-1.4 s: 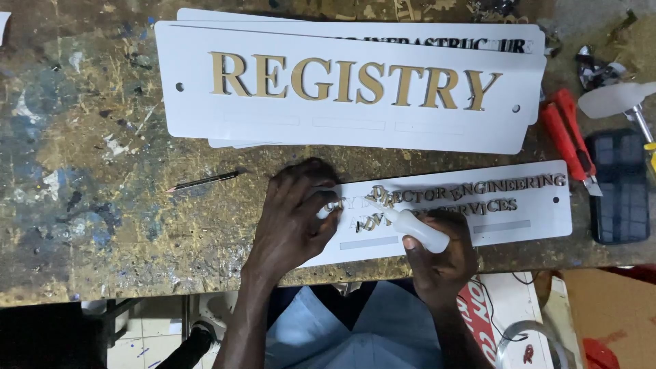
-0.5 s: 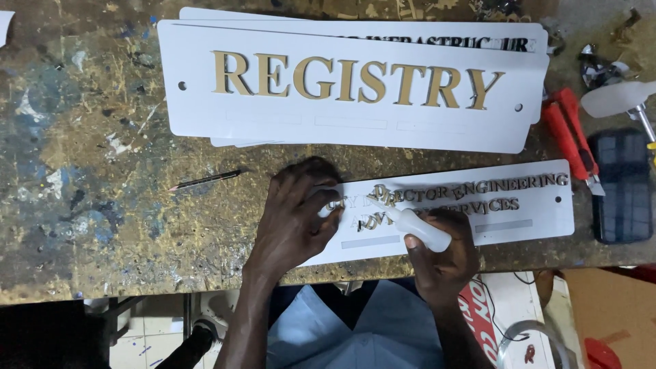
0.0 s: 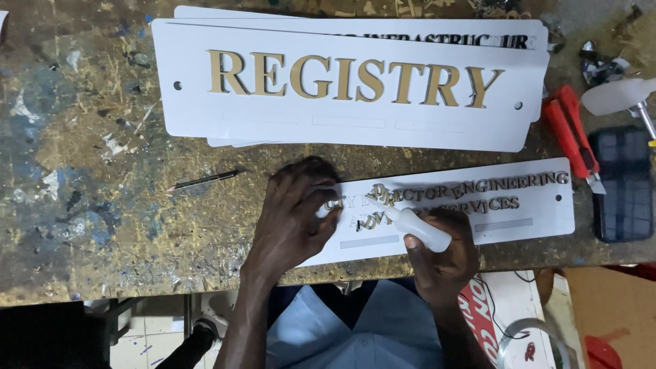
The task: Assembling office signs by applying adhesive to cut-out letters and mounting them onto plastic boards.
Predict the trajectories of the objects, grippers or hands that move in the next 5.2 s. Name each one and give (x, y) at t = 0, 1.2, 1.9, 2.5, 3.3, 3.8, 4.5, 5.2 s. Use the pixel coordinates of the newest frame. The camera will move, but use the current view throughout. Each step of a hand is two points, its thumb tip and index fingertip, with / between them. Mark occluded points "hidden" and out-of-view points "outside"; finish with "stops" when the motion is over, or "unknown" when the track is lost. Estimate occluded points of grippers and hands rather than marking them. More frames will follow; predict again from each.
left hand: (340, 211)/(336, 200) (339, 211)/(337, 199) (339, 211)/(338, 195) (337, 212)/(335, 198) (339, 210)/(336, 196) (338, 211)/(336, 198) (339, 210)/(335, 198) (323, 210)/(325, 204)

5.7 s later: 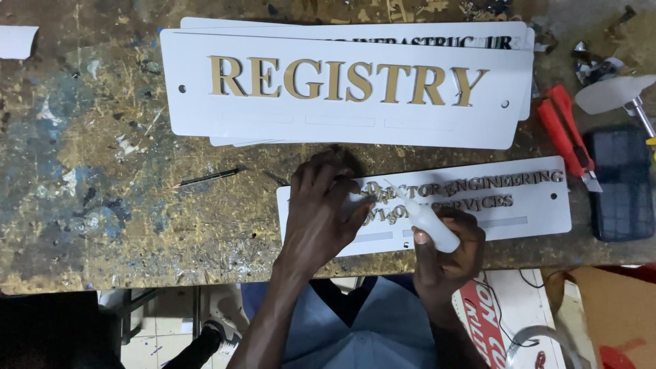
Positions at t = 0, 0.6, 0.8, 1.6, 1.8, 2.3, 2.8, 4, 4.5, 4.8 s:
small translucent glue bottle: (430, 223) (429, 224) (423, 229) (401, 226) (396, 228) (393, 227) (392, 226) (398, 224) (417, 221) (418, 222)
small gold letter Y: (366, 196) (340, 198) (291, 199) (285, 180) (289, 179) (296, 186) (295, 185) (297, 182) (328, 198) (345, 197)
left hand: (371, 205)/(359, 185) (340, 207)/(334, 192) (294, 209)/(284, 198) (285, 191)/(279, 178) (291, 191)/(283, 180) (297, 197)/(291, 184) (296, 196)/(290, 183) (298, 195)/(291, 183) (332, 209)/(323, 194) (348, 206)/(341, 194)
right hand: (421, 235)/(446, 223) (419, 234)/(443, 223) (412, 237)/(430, 224) (394, 233)/(410, 221) (389, 234)/(402, 222) (384, 231)/(399, 220) (384, 231)/(398, 222) (391, 232)/(405, 219) (407, 231)/(425, 219) (409, 229)/(424, 218)

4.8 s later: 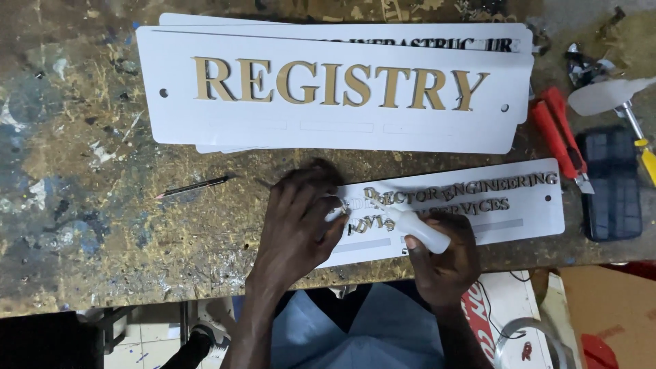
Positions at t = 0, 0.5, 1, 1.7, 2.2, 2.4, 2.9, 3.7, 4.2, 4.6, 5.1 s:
small translucent glue bottle: (419, 231) (421, 232) (422, 232) (422, 232) (426, 230) (427, 230) (426, 230) (426, 230) (426, 230) (431, 230) (439, 203)
right hand: (410, 238)/(426, 226) (412, 239)/(431, 228) (413, 240)/(429, 227) (412, 239)/(431, 225) (418, 239)/(438, 225) (417, 238)/(437, 226) (416, 240)/(439, 228) (418, 238)/(438, 228) (418, 239)/(438, 229) (425, 243)/(455, 233) (433, 219)/(453, 190)

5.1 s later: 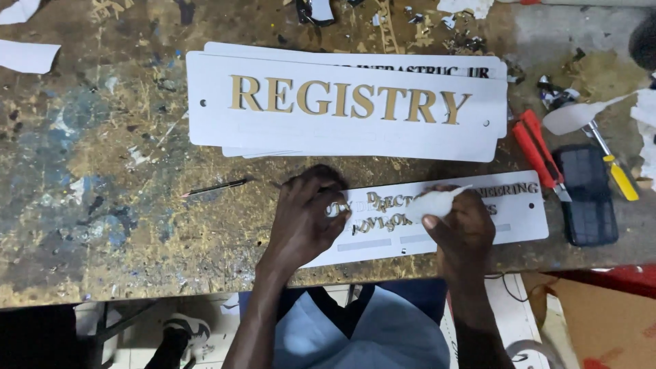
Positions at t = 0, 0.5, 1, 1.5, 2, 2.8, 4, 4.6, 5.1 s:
small translucent glue bottle: (433, 204) (384, 175) (384, 174) (384, 174) (384, 174) (416, 195) (449, 220) (439, 226) (442, 226)
left hand: (348, 215)/(344, 204) (347, 215)/(344, 206) (349, 213)/(345, 201) (345, 215)/(345, 194) (303, 239)/(287, 203) (299, 236)/(288, 205) (334, 206)/(333, 199) (366, 208)/(367, 192) (366, 203)/(365, 190)
right hand: (428, 216)/(444, 191) (387, 190)/(392, 163) (404, 233)/(408, 224) (406, 234)/(409, 227) (404, 220)/(429, 188) (413, 205)/(426, 185) (442, 223)/(459, 205) (435, 233)/(451, 211) (429, 233)/(460, 224)

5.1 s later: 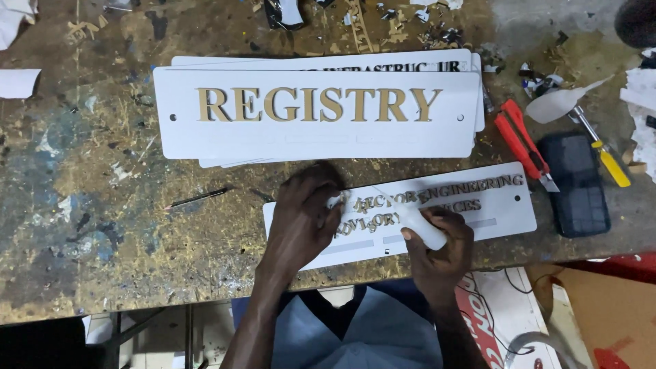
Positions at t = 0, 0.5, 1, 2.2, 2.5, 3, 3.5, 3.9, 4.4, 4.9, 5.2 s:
small translucent glue bottle: (420, 224) (392, 230) (386, 230) (393, 234) (395, 233) (393, 231) (415, 227) (425, 225) stops
small gold letter D: (341, 198) (307, 211) (305, 213) (305, 213) (305, 214) (307, 215) (338, 207) stops
left hand: (340, 206)/(340, 193) (307, 219)/(301, 210) (303, 218)/(301, 208) (304, 220)/(301, 210) (304, 222)/(302, 210) (305, 221)/(302, 210) (338, 213)/(334, 202) stops
right hand: (407, 232)/(437, 222) (382, 236)/(396, 224) (375, 234)/(390, 219) (383, 239)/(396, 226) (383, 238)/(397, 226) (381, 237)/(396, 222) (403, 233)/(425, 218) (413, 232)/(440, 219) (414, 233)/(442, 220) (418, 232)/(446, 224) (416, 234)/(445, 226)

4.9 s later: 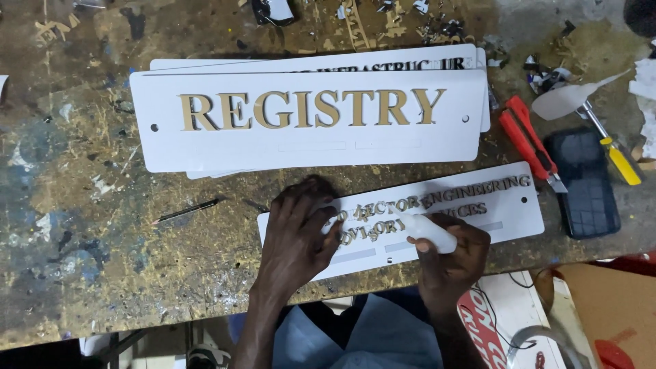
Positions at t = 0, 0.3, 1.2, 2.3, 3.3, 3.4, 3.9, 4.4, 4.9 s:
small translucent glue bottle: (429, 233) (429, 232) (411, 214) (363, 184) stops
left hand: (341, 226)/(336, 213) (340, 226)/(337, 213) (339, 225)/(336, 215) (338, 225)/(337, 216) (340, 226)/(336, 213) (340, 226)/(337, 213) (325, 226)/(326, 205) (215, 191)/(192, 177) (239, 180)/(242, 161)
right hand: (423, 243)/(453, 232) (421, 245)/(451, 235) (401, 222)/(416, 200) (360, 232)/(344, 223) (358, 235)/(345, 222) (360, 235)/(344, 222) (371, 236)/(356, 222) (465, 173)/(489, 142) (480, 169)/(485, 135)

